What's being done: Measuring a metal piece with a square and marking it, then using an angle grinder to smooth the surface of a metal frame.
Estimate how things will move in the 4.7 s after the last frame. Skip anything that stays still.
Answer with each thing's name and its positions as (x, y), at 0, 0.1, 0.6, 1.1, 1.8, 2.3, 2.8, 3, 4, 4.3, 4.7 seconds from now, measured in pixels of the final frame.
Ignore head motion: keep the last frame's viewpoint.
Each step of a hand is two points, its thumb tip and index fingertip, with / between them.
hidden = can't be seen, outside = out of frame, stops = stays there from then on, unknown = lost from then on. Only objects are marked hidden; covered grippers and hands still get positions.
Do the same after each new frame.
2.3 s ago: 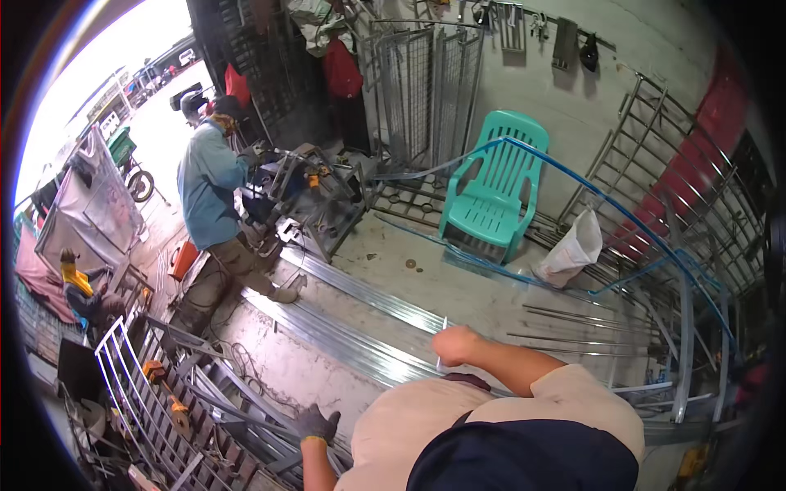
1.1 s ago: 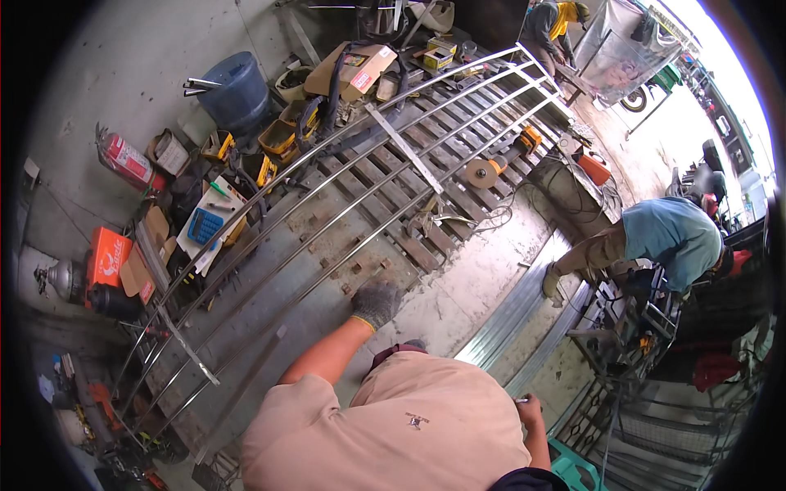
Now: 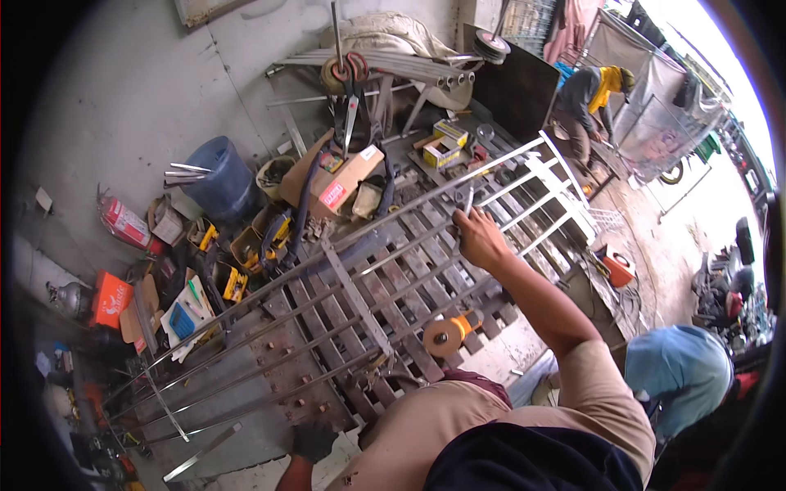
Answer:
white marker pen: (468, 204) (450, 176) hidden hidden hidden hidden outside outside (222, 425) (222, 450) (199, 460)
steel try square with black handle: hidden hidden hidden hidden hidden (356, 210) outside outside outside outside (138, 465)
long flat metal strip: (203, 452) (203, 452) (203, 452) (203, 452) (203, 452) (203, 452) (203, 452) (203, 452) (203, 452) (203, 471) (167, 456)
left hand: (335, 436)/(333, 427) (333, 438)/(329, 435) (461, 480)/(452, 490) (473, 462)/(466, 477) (468, 457)/(460, 469) (433, 465)/(421, 472) outside outside outside outside (145, 480)/(148, 478)
right hand: (452, 231)/(458, 222) (442, 202)/(443, 194) (330, 257)/(317, 250) (366, 243)/(354, 236) (411, 147)/(402, 134) (403, 210)/(370, 203) outside outside (237, 439)/(226, 434) (230, 460)/(223, 454) (198, 460)/(198, 459)

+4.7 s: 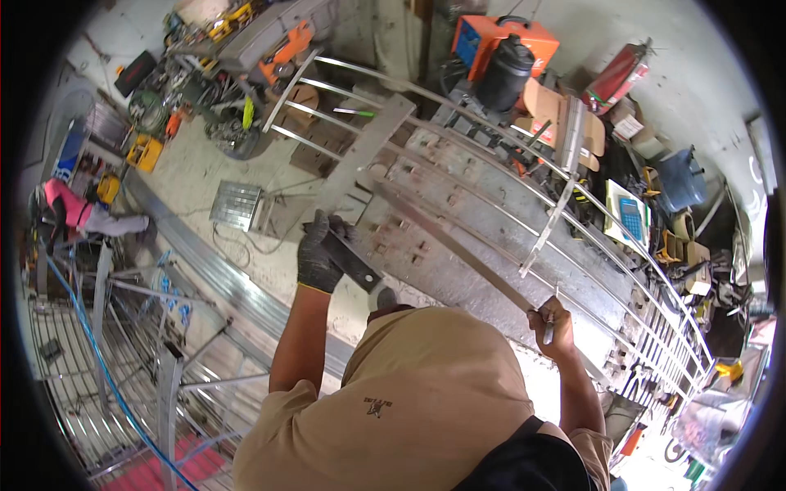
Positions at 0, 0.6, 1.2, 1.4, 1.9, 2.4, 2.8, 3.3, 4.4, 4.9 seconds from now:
white marker pen: (550, 322) (530, 284) (498, 252) (494, 251) (641, 419) (577, 426) (578, 420) (596, 369) (525, 429) (515, 434)
steel try square with black handle: (341, 184) (456, 83) hidden hidden (708, 293) (598, 380) (613, 376) (596, 341) (554, 387) (547, 388)
long flat metal strip: (464, 253) (527, 176) (599, 144) (616, 161) (692, 322) (616, 382) (610, 377) (585, 333) (578, 382) (565, 375)
left hand: (319, 212)/(328, 214) (450, 30)/(460, 26) unknown
right hand: (532, 313)/(539, 314) (512, 265)/(520, 281) (476, 247)/(495, 251) (468, 262)/(480, 246) (640, 380)/(647, 407) (572, 402)/(585, 416) (581, 403)/(592, 414) (573, 366)/(590, 364) (518, 417)/(522, 424) (506, 422)/(513, 427)

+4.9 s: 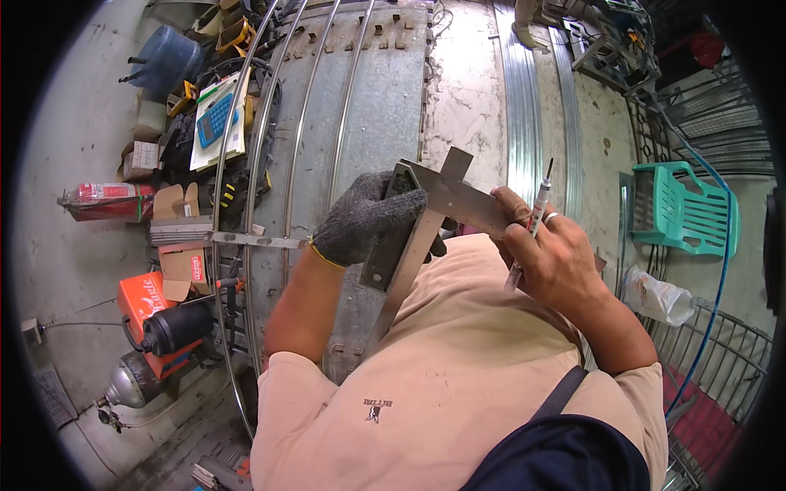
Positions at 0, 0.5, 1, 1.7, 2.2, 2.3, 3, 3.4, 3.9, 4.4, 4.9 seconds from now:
white marker pen: (533, 225) (527, 250) (534, 157) (533, 149) (558, 219) (551, 224) (531, 223) (542, 232) (522, 120) (520, 85) (519, 88)
steel try square with black handle: (452, 199) (450, 228) (470, 216) (475, 208) (472, 208) (472, 207) (472, 207) (472, 204) (480, 192) (464, 198) (466, 198)
long flat metal strip: (413, 252) (417, 266) (429, 253) (434, 245) (431, 244) (431, 245) (434, 245) (431, 244) (437, 228) (431, 216) (433, 217)
left hand: (422, 202)/(433, 199) (425, 231)/(430, 222) (447, 205)/(444, 213) (446, 190)/(437, 208) (443, 190)/(447, 195) (444, 191)/(447, 196) (451, 187)/(439, 205) (447, 187)/(449, 197) (446, 164)/(448, 179) (420, 173)/(425, 187) (429, 174)/(435, 187)
right hand: (517, 244)/(522, 238) (508, 275)/(512, 267) (481, 160)/(512, 152) (481, 152)/(520, 148) (562, 225)/(551, 201) (545, 232)/(546, 205) (522, 227)/(525, 207) (532, 234)/(535, 219) (488, 132)/(501, 118) (479, 100)/(495, 91) (480, 104)/(493, 91)

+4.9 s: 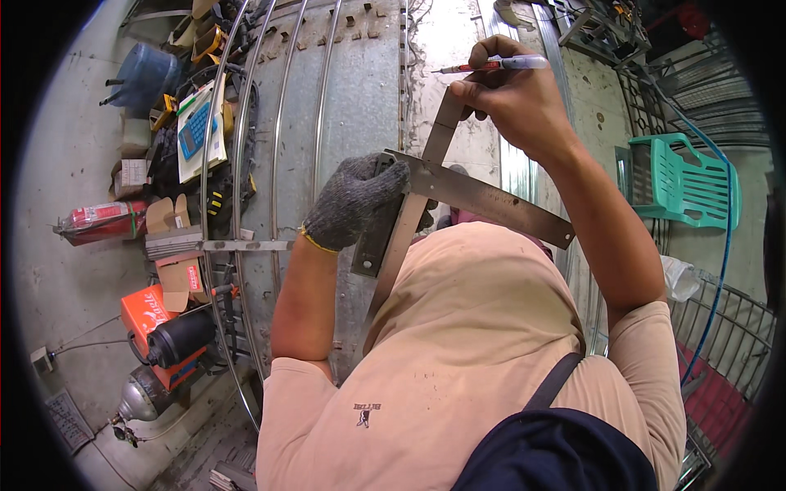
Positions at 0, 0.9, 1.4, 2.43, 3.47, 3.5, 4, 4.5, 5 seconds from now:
white marker pen: (494, 65) (502, 200) (515, 208) (531, 44) (574, 97) (577, 114) (504, 179) (552, 186) (534, 49)
long flat metal strip: (413, 209) (419, 216) (418, 216) (417, 195) stops
left hand: (405, 165)/(415, 177) (415, 170)/(415, 183) (415, 168)/(417, 184) (408, 153)/(412, 173) (413, 150)/(420, 168) (414, 151)/(420, 168) (413, 149)/(417, 170) (413, 161)/(416, 166) (402, 151)/(412, 175)
right hand: (453, 86)/(466, 71) (491, 208)/(487, 180) (508, 214)/(502, 190) (468, 51)/(499, 42) (511, 75)/(516, 57) (527, 86)/(527, 58) (486, 181)/(483, 162) (522, 189)/(524, 169) (483, 47)/(501, 46)

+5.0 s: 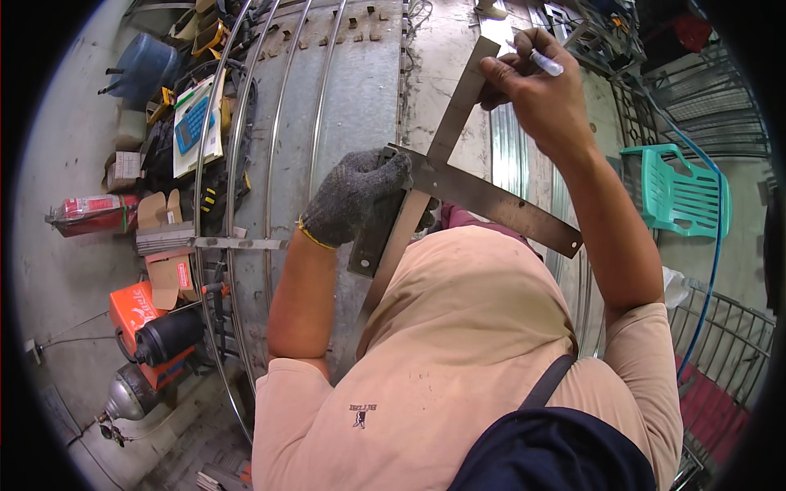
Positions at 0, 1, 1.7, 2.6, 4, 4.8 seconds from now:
white marker pen: (537, 58) (539, 46) (591, 116) (498, 199) (572, 120) (563, 16)
steel try square with black handle: (450, 184) (447, 190) (448, 189) (445, 187) (470, 202) (435, 202)
long flat metal strip: (418, 199) (417, 206) (420, 205) (419, 204) (486, 156) (425, 172)
left hand: (403, 152)/(411, 177) (408, 165)/(409, 183) (409, 167)/(412, 183) (410, 166)/(409, 184) (453, 216)/(439, 213) (389, 188)/(391, 204)
right hand: (487, 54)/(504, 54) (490, 48)/(514, 48) (554, 105)/(555, 77) (481, 216)/(481, 179) (542, 124)/(570, 120) (506, 27)/(535, 15)

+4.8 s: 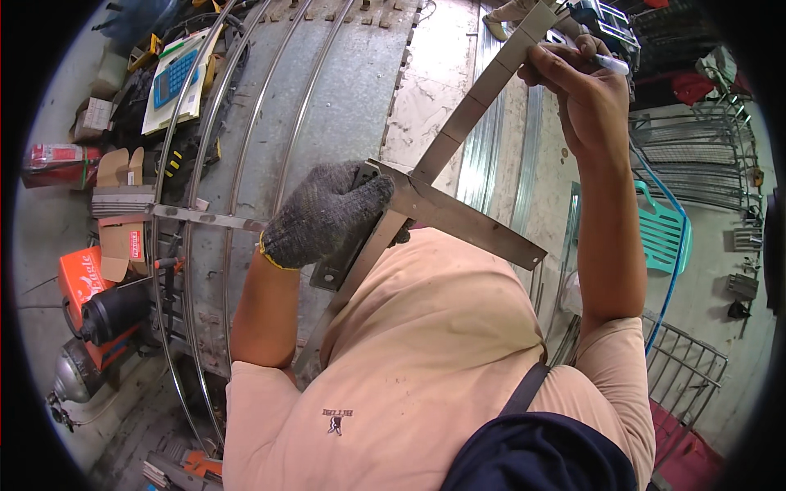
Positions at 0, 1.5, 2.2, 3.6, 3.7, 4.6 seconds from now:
white marker pen: (597, 58) (490, 215) (470, 218) (445, 70) (448, 70) (456, 81)
steel try square with black handle: (427, 204) (428, 194) (425, 193) (424, 184) (424, 182) (430, 183)
long flat metal strip: (426, 172) (397, 207) (394, 207) (385, 201) (386, 199) (391, 198)
left hand: (383, 181)/(379, 198) (392, 163)/(387, 179) (388, 161)/(385, 176) (383, 153)/(383, 167) (379, 148)/(380, 168) (388, 145)/(390, 173)
right hand: (541, 51)/(570, 48) (479, 234)/(482, 195) (468, 243)/(465, 210) (466, 102)/(443, 83) (467, 101)/(445, 80) (476, 105)/(453, 88)

